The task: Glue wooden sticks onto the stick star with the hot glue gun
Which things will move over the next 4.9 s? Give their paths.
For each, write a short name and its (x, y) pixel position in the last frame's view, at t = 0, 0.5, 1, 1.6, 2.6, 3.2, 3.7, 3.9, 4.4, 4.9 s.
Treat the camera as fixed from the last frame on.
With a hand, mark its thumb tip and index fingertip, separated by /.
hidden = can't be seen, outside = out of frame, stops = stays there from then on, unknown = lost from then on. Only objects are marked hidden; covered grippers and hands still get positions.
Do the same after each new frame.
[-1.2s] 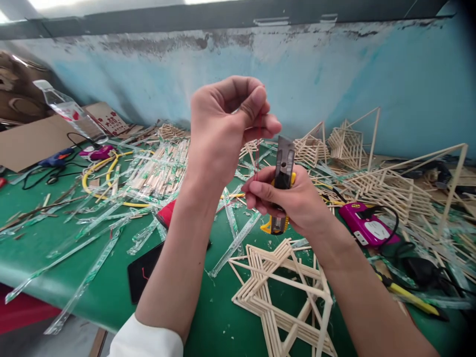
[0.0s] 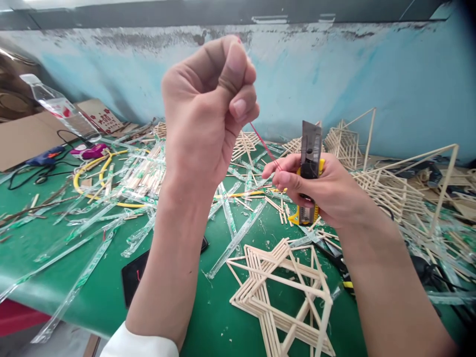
yellow and black utility knife: (309, 177) (333, 169) (331, 167) (324, 163) (326, 162) (310, 178) (303, 179) (307, 182) (309, 174) (309, 171)
thin red wire: (262, 143) (277, 147) (291, 163) (288, 148) (287, 134) (278, 148) (282, 147) (283, 150) hidden hidden
left hand: (243, 41)/(248, 76) (289, 82)/(275, 107) (285, 163)/(286, 183) (304, 112)/(280, 140) (292, 105)/(282, 135) (291, 123)/(287, 144) (296, 125)/(299, 147) (297, 123)/(298, 145) (317, 130)/(314, 151) (308, 134)/(313, 153)
right hand: (271, 175)/(279, 182) (292, 165)/(294, 174) (291, 165)/(291, 172) (286, 155)/(286, 164) (333, 130)/(278, 164) (281, 182)/(280, 197) (277, 185)/(282, 183) (281, 189)/(291, 194) (283, 179)/(292, 182) (284, 171)/(294, 179)

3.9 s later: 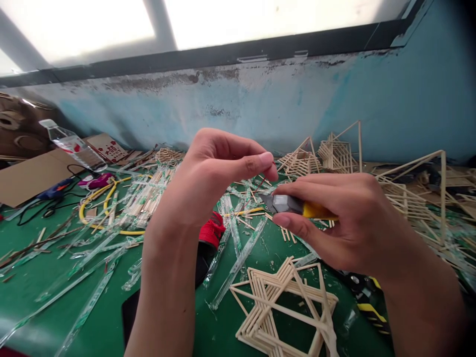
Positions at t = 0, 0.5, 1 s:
yellow and black utility knife: (297, 206) (298, 198) (299, 193)
left hand: (277, 158)/(279, 179) (294, 165)/(293, 184) (288, 167)/(294, 185)
right hand: (272, 216)/(285, 217) (274, 205)/(285, 205) (275, 197)/(287, 200)

